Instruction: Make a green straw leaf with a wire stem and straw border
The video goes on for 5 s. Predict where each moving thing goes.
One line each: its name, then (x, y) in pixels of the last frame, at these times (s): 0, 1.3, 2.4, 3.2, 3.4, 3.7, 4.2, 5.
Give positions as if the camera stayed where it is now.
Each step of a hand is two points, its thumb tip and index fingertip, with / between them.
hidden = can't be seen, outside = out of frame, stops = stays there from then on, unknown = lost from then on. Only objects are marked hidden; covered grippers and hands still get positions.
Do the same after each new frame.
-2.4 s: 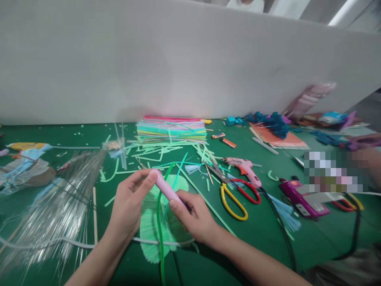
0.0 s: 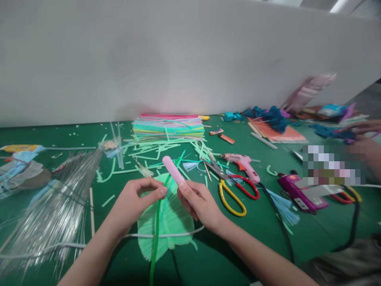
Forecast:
pink mini hair straightener: (178, 177) (180, 177) (191, 173) (183, 174) (179, 177) (177, 179) (176, 181) (181, 182)
long dark green straw strip: (157, 221) (158, 220) (158, 212) (151, 208) (151, 209) (154, 208) (154, 207) (154, 204)
left hand: (169, 188)/(165, 194) (171, 194)/(168, 210) (162, 181)/(166, 193) (159, 176)/(159, 192) (161, 177)/(161, 192) (162, 179)/(162, 191) (161, 181)/(161, 191) (164, 184)/(165, 192)
right hand: (180, 181)/(183, 201) (181, 179)/(183, 198) (192, 169)/(182, 182) (183, 182)/(179, 192) (179, 188)/(177, 194) (178, 188)/(177, 197) (176, 195)/(176, 195) (181, 194)/(179, 193)

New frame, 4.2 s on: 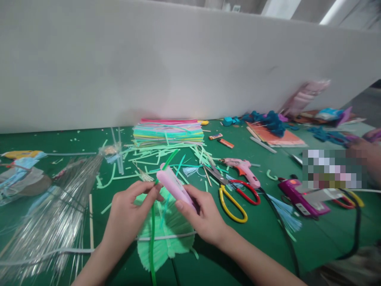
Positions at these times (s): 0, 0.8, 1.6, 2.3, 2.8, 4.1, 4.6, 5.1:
pink mini hair straightener: (175, 188) (180, 188) (182, 186) (181, 186) (183, 182) (191, 176) (197, 174) (194, 177)
right hand: (175, 202)/(176, 202) (180, 201)/(178, 200) (182, 199)/(182, 202) (180, 199)/(181, 204) (182, 195)/(181, 202) (191, 182)/(189, 196) (196, 183)/(189, 187) (194, 182)/(191, 193)

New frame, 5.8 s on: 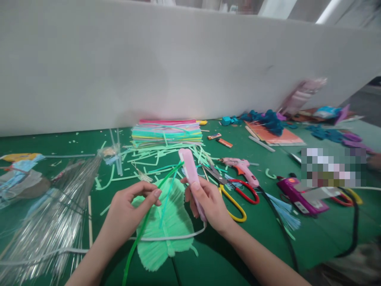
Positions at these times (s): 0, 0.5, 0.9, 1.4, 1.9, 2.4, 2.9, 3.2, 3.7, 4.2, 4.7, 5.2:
pink mini hair straightener: (193, 176) (195, 176) (195, 176) (189, 178) (189, 180) (184, 182) (189, 179) (189, 179) (188, 180) (185, 182) (179, 185) (175, 189)
long dark green straw strip: (146, 214) (148, 216) (143, 204) (138, 207) (140, 204) (141, 202) (141, 202) (141, 203) (144, 198) (147, 194) (154, 191) (155, 190)
right hand: (192, 181)/(182, 186) (194, 179)/(193, 195) (194, 178)/(194, 196) (188, 180)/(180, 188) (188, 182)/(186, 197) (184, 184)/(181, 199) (188, 180)/(185, 194) (188, 181)/(185, 195) (187, 180)/(180, 192) (184, 184)/(181, 197) (178, 191)/(177, 204) (174, 196)/(178, 210)

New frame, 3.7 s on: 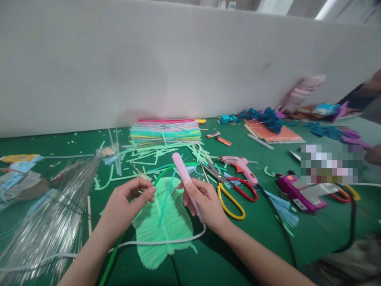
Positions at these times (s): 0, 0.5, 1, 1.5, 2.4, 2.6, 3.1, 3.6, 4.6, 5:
pink mini hair straightener: (186, 179) (183, 180) (178, 184) (173, 188) (175, 185) (173, 187) stops
long dark green straw strip: (143, 197) (146, 193) (153, 190) (153, 189) (159, 183) stops
right hand: (185, 179)/(179, 191) (182, 183)/(180, 196) (177, 190)/(176, 202) (173, 195)/(177, 209) (174, 193)/(174, 202) (173, 195)/(174, 206) (169, 198)/(175, 210) (170, 198)/(177, 211) (172, 196)/(179, 210) (173, 196)/(179, 208)

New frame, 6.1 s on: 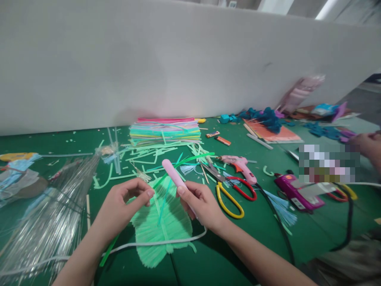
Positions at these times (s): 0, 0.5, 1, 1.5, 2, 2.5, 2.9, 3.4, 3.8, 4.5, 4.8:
pink mini hair straightener: (179, 182) (180, 180) (183, 178) (178, 183) (178, 184) (176, 183) (172, 186) (174, 186) (182, 178) (193, 173) (203, 169)
long dark green straw strip: (157, 184) (152, 188) (150, 190) (153, 185) (154, 184) (154, 184) (159, 188) (160, 189) (158, 191) (153, 192) (148, 188)
left hand: (155, 189)/(150, 198) (152, 192)/(146, 202) (151, 192)/(143, 199) (153, 188)/(149, 195) (154, 188)/(149, 196) (154, 187)/(149, 195) (159, 192)/(155, 199) (160, 194)/(154, 203) (157, 194)/(151, 204) (153, 192)/(146, 203) (149, 188)/(142, 199)
right hand: (178, 187)/(183, 201) (179, 184)/(183, 199) (182, 180)/(182, 194) (177, 188)/(179, 199) (177, 189)/(182, 203) (174, 192)/(176, 201) (171, 195)/(173, 203) (174, 193)/(181, 207) (182, 184)/(185, 199) (192, 171)/(188, 185) (203, 164)/(197, 174)

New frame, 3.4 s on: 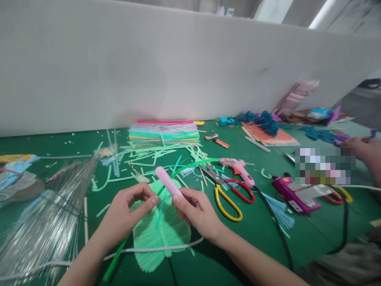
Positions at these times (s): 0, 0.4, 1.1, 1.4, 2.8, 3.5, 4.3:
pink mini hair straightener: (173, 189) (181, 181) (192, 176) (202, 171) (188, 178) (171, 192) (172, 189)
long dark green straw strip: (159, 192) (157, 194) (152, 195) (147, 191) (169, 177) (174, 175) (170, 177)
left hand: (158, 197)/(153, 206) (156, 197)/(149, 207) (152, 195)/(145, 206) (148, 191)/(140, 202) (153, 190)/(150, 200) (154, 186)/(152, 197) (155, 189)/(153, 200)
right hand: (173, 196)/(180, 210) (181, 187)/(184, 202) (190, 174)/(187, 187) (202, 167)/(195, 177) (187, 179)/(181, 190) (169, 199)/(170, 207) (171, 195)/(176, 209)

